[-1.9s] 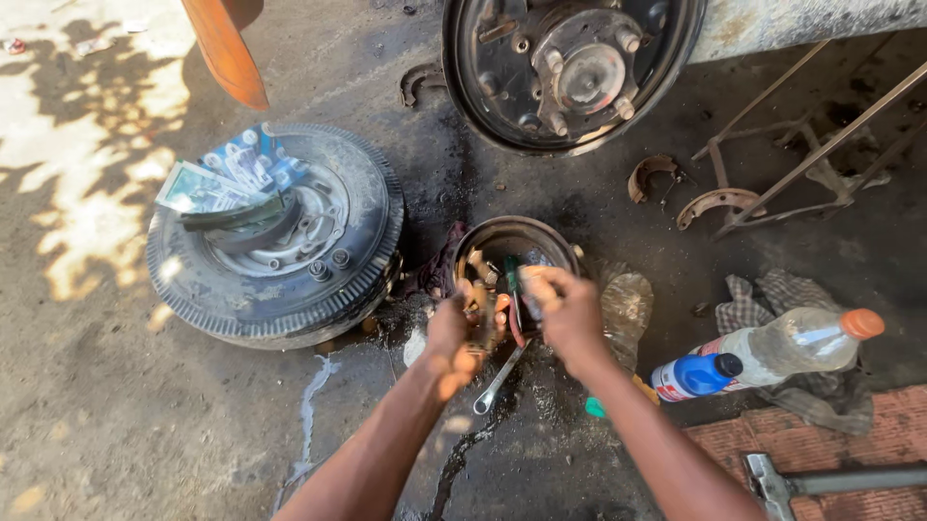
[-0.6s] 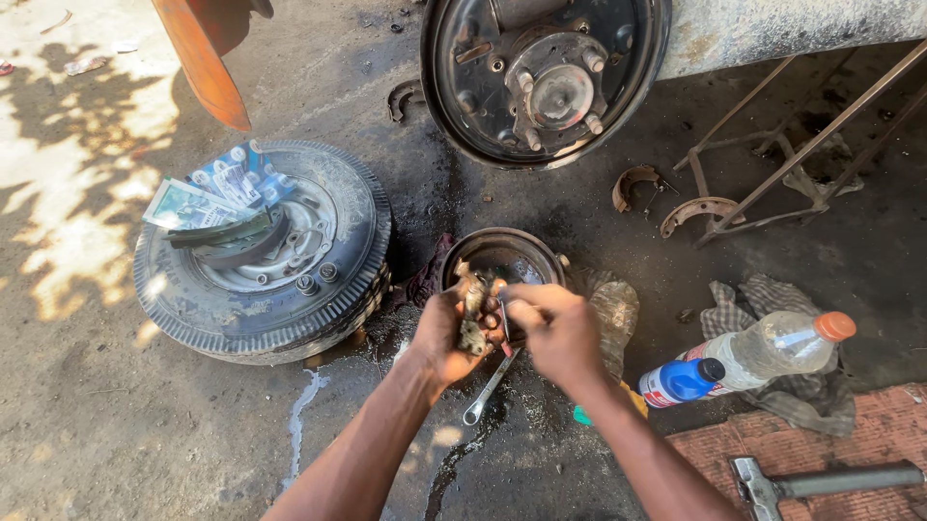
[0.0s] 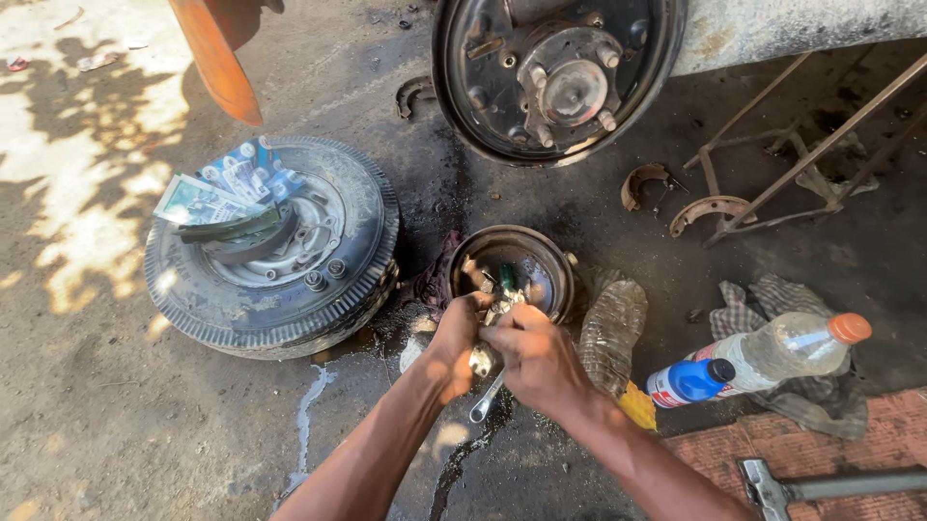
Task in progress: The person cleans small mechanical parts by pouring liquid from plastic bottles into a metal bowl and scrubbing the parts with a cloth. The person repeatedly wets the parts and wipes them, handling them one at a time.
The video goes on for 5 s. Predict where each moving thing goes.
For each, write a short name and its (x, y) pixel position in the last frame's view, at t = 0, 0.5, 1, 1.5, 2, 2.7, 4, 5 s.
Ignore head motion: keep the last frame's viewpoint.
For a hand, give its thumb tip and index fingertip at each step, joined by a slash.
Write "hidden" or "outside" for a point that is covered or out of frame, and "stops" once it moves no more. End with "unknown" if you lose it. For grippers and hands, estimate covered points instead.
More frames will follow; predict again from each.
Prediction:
small metal brake lever part: (485, 336) (491, 331) (487, 336) (487, 332) (507, 320) (471, 289) (493, 272) (500, 277)
small dark scrubbing scrap: (490, 333) (488, 325) (491, 331) (489, 329) (529, 312) hidden hidden hidden
dirty crumpled plastic bottle: (611, 333) (611, 333) (611, 333) (611, 333) (611, 333) (619, 317) (622, 251) (646, 195)
green bottle cap: (591, 413) (591, 413) (591, 413) (591, 413) (591, 413) (600, 356) (515, 280) hidden
left hand: (485, 303)/(501, 309) (478, 297)/(501, 301) (475, 301)/(499, 305) (471, 294)/(491, 301) (509, 293)/(512, 300) (471, 271)/(456, 275) (508, 259)/(513, 290) (505, 259)/(505, 244)
right hand: (513, 336)/(489, 328) (526, 333)/(494, 315) (511, 329)/(491, 321) (512, 326)/(492, 316) (544, 306)/(536, 294) (617, 298)/(624, 306) (585, 263)/(593, 241) (605, 205)/(612, 186)

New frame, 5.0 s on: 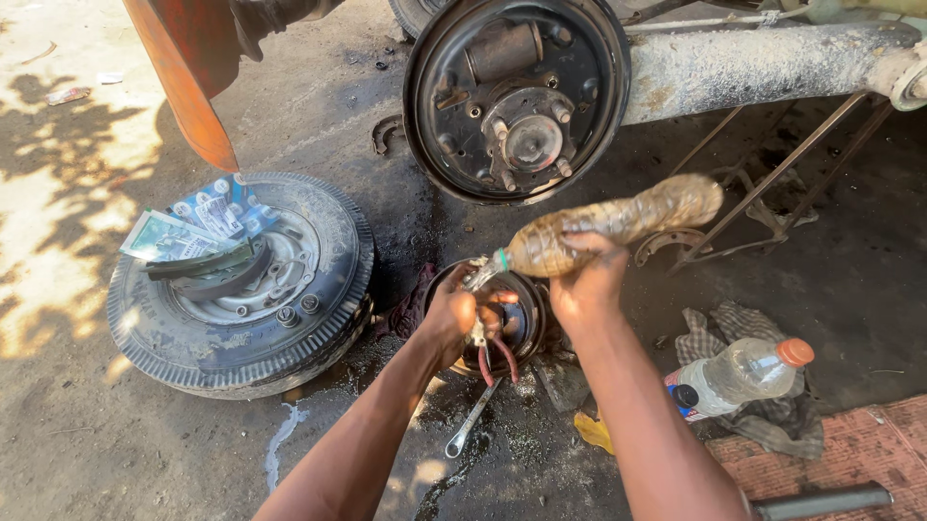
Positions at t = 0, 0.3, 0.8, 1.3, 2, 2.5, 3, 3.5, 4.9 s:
small metal brake lever part: (478, 304) (482, 299) (479, 310) (492, 327) (438, 315) (420, 314) (401, 325) (403, 328) (475, 334)
dirty crumpled plastic bottle: (611, 227) (620, 216) (612, 189) (614, 191) (617, 254) (624, 314) stops
red-handled pliers: (495, 355) (495, 355) (495, 355) (495, 355) (495, 355) (485, 352) (525, 328) (544, 314) (544, 314)
left hand: (482, 287)/(483, 272) (473, 280)/(484, 284) (467, 256)/(502, 273) (483, 284)/(497, 301) (429, 263)/(446, 277) (412, 280)/(435, 292) (388, 292)/(407, 295) (390, 305)/(409, 306) (486, 320)/(472, 311)
right hand: (574, 236)/(580, 218) (576, 231)/(584, 212) (556, 225)/(573, 194) (551, 236)/(590, 194) (632, 267)/(609, 274) (489, 344)/(481, 322) (468, 343)/(463, 332) (483, 338)/(479, 329) (534, 313)/(530, 298)

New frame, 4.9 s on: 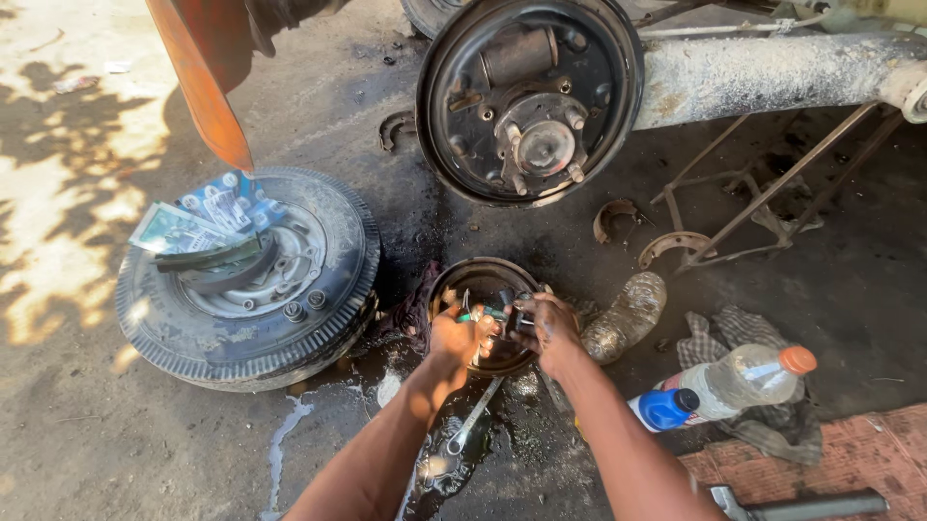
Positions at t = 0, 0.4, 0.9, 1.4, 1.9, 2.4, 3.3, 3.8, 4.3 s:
small metal brake lever part: (477, 333) (474, 341) (466, 359) (474, 361) (478, 357) (484, 353) (499, 344) (479, 366) (490, 362)
small dark scrubbing scrap: (519, 311) (520, 306) (494, 335) (493, 333) (498, 327) (501, 320) (505, 320) (505, 316) (506, 312)
left hand: (488, 319)/(474, 310) (465, 318)/(480, 330) (474, 348)/(480, 342) (484, 345)/(487, 355) (482, 348)/(492, 342) (485, 344)/(495, 345) (496, 342)/(499, 340) (482, 344)/(493, 338) (489, 336)/(494, 334)
right hand: (535, 314)/(532, 299) (522, 313)/(524, 302) (489, 331)/(486, 322) (492, 322)/(488, 321) (505, 321)/(498, 304) (495, 324)/(498, 313) (502, 325)/(500, 322) (492, 322)/(489, 315) (506, 314)/(508, 311)

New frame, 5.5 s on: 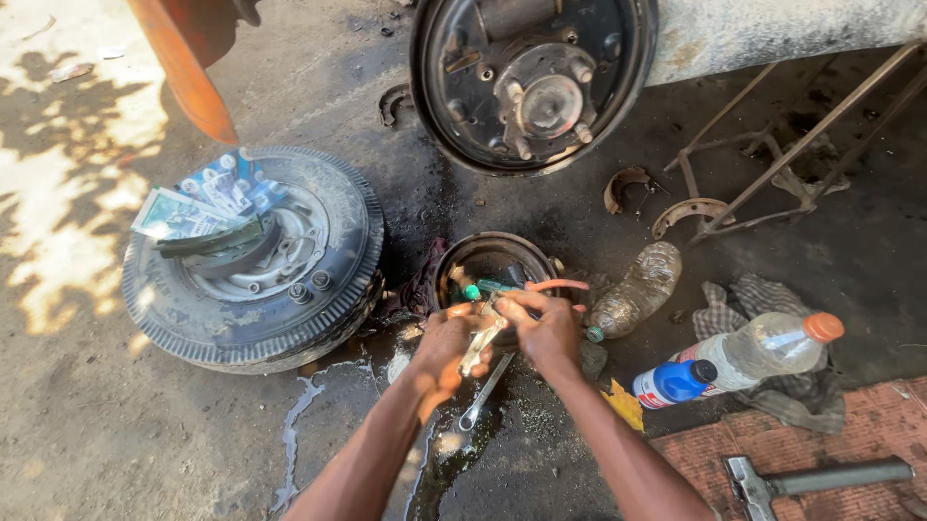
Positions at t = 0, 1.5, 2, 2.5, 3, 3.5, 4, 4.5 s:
small metal brake lever part: (482, 339) (471, 359) (484, 330) (474, 355) (472, 339) (481, 339) stops
small dark scrubbing scrap: (497, 304) (519, 330) (533, 298) (493, 309) (498, 313) (491, 331) (493, 306) hidden
left hand: (476, 326)/(480, 317) (497, 342)/(493, 340) (484, 307)/(480, 301) (473, 331)/(489, 331) (464, 325)/(480, 311) (470, 309)/(484, 306) (476, 309)/(491, 315) (474, 319)/(495, 320)
right hand: (502, 305)/(507, 298) (511, 320)/(511, 304) (537, 312)/(537, 299) (497, 321)/(501, 316) (501, 318)/(502, 318) (496, 340)/(497, 342) (498, 329)/(499, 332) (497, 320)/(502, 323)

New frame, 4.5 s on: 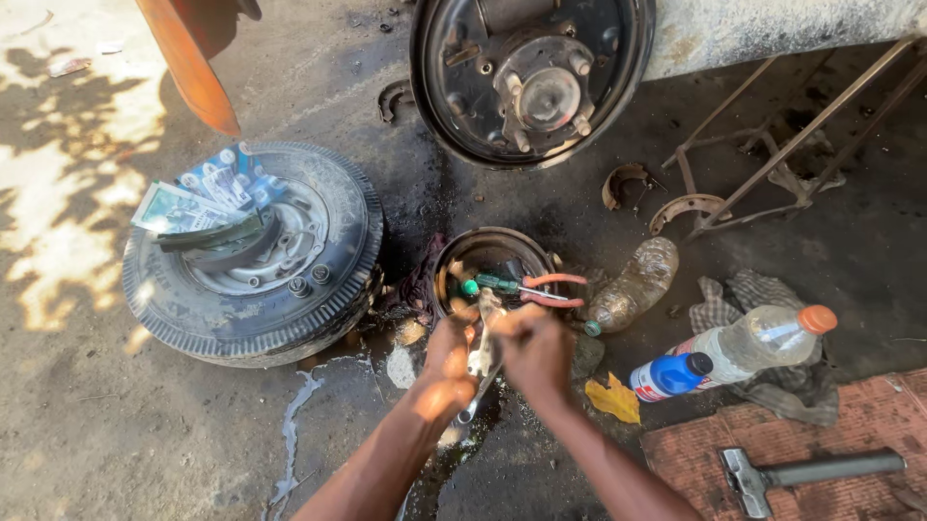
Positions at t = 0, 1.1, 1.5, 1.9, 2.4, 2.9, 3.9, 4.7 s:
small metal brake lever part: (485, 336) (471, 342) (472, 330) (469, 325) (462, 320) (468, 311) (463, 311) (473, 307)
small dark scrubbing scrap: hidden (471, 337) (474, 324) (473, 336) (470, 329) (500, 310) (466, 338) (472, 335)
left hand: (475, 317)/(496, 317) (460, 305)/(490, 306) (456, 299)/(494, 296) (459, 310)/(487, 303) (464, 301)/(480, 304) (456, 287)/(485, 289) (453, 291)/(482, 292) (460, 294)/(490, 291)
right hand: (498, 317)/(504, 320) (471, 333)/(478, 340) (476, 326)/(480, 335) (475, 324)/(474, 327) (478, 325)/(481, 330) (502, 317)/(511, 325) (470, 334)/(480, 347) (468, 333)/(473, 340)

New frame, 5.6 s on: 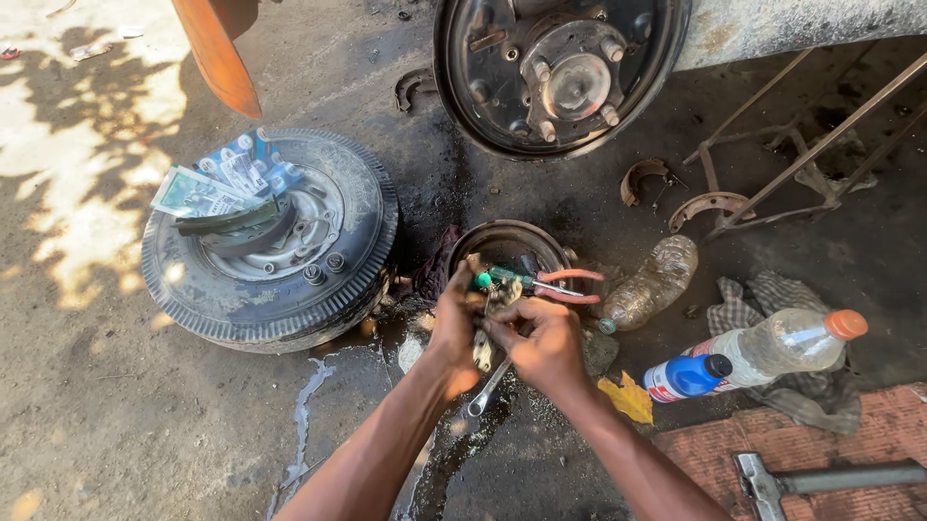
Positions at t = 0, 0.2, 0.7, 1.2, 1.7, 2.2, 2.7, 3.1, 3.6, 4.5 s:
small metal brake lever part: (490, 326) (490, 333) (485, 324) (485, 315) (468, 272) (497, 294) (500, 307) (515, 302) (516, 311) (507, 310)
small dark scrubbing scrap: (488, 323) (494, 306) (491, 305) (503, 287) hidden hidden hidden hidden hidden hidden
clear bottle with orange cap and red label: (773, 349) (773, 349) (773, 349) (773, 349) (773, 349) (755, 331) (752, 277) (737, 221) (704, 205) (717, 188)
left hand: (463, 274)/(490, 284) (449, 266)/(486, 293) (438, 258)/(491, 285) (490, 280)/(498, 295) (483, 274)/(471, 272) (505, 271)/(520, 267) (506, 273)/(518, 282) (518, 267)/(534, 274) (513, 262)/(539, 284) (501, 271)/(517, 283)
right hand: (496, 319)/(495, 313) (494, 305)/(493, 307) (491, 309)/(496, 307) (511, 292)/(510, 285) (811, 242)/(806, 228) (791, 321)/(735, 318) (777, 282)/(759, 256) (699, 240)/(689, 212) (653, 237)/(653, 207) (640, 240)/(655, 185)

